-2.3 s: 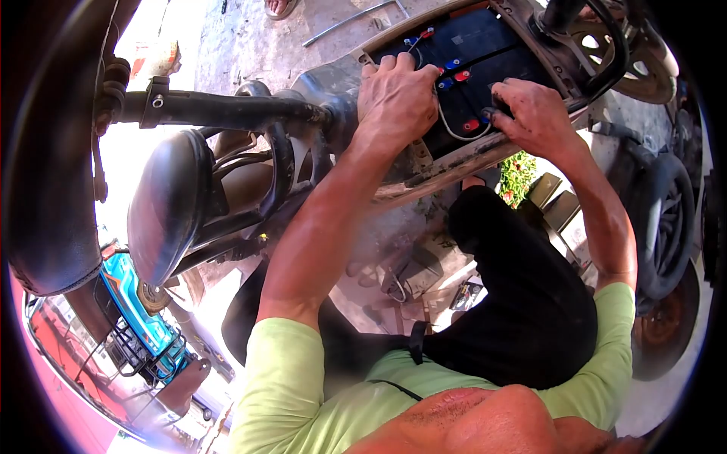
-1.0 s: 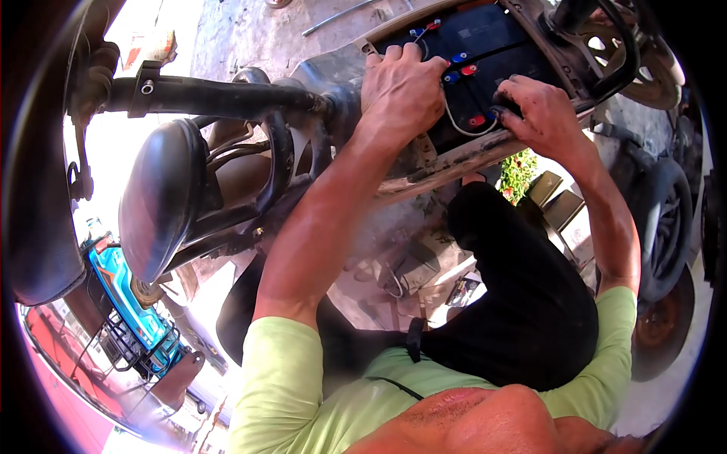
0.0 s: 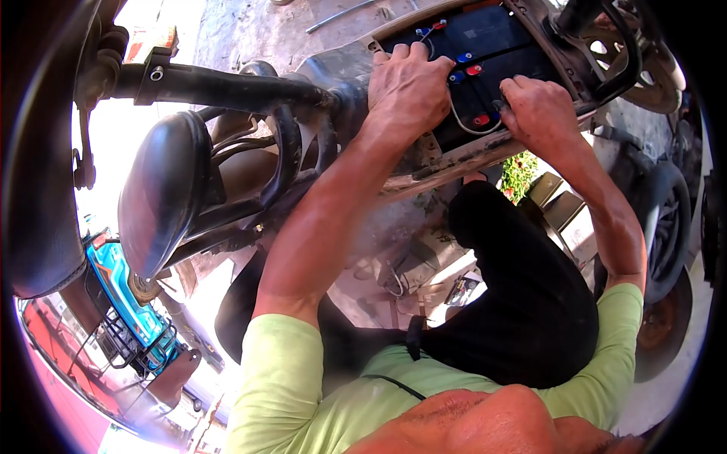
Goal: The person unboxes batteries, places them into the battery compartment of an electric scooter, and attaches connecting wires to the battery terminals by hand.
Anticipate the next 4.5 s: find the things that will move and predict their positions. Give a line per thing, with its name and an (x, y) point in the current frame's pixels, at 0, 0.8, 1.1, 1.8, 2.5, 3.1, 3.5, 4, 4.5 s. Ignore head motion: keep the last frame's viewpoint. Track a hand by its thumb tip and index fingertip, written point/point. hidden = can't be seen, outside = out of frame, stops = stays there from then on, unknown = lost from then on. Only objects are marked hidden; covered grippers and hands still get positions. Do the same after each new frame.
grey battery jumper wire with ring terminals: (466, 128) (466, 129) (465, 131) (478, 115) (478, 115) (476, 109) stops
left hand: (439, 84)/(445, 62) (439, 83)/(445, 61) (439, 83)/(445, 61) (441, 84)/(445, 61) (441, 85)/(445, 61) (452, 170)/(463, 145) (371, 233)/(367, 224) (370, 230)/(365, 220) (377, 235)/(374, 228)
right hand: (506, 107)/(513, 97) (506, 107)/(511, 98) (503, 106)/(510, 100) (509, 71)/(517, 63) (494, 61)/(494, 48) (501, 73)/(500, 49) (499, 73)/(499, 57) (501, 78)/(499, 64) (504, 84)/(500, 68)

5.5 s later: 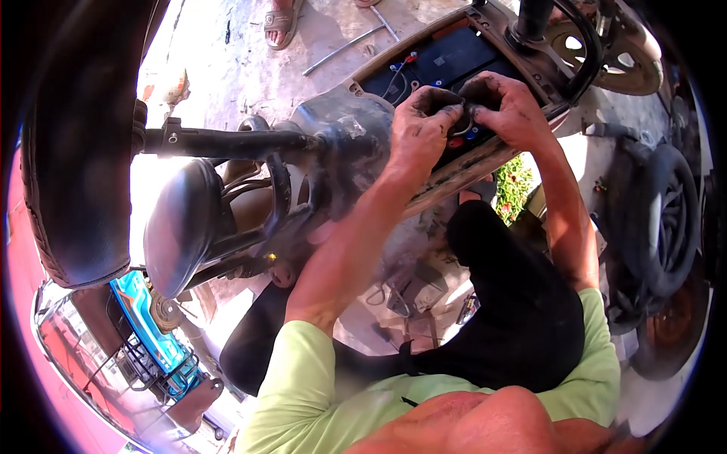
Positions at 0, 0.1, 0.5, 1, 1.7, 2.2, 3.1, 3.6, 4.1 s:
grey battery jumper wire with ring terminals: (465, 128) (465, 129) (465, 131) (451, 133) (442, 147) (444, 151) (442, 148) stops
left hand: (459, 108)/(458, 101) (459, 107)/(458, 100) (459, 103)/(455, 98) (440, 102)/(440, 91) (424, 95)/(418, 77) (425, 97)/(420, 81) (420, 98)/(417, 81) (415, 98)/(409, 81) (413, 103)/(412, 94)
right hand: (473, 110)/(463, 94) (473, 110)/(463, 94) (473, 113)/(463, 98) (472, 107)/(468, 97) (478, 125)/(475, 114) stops

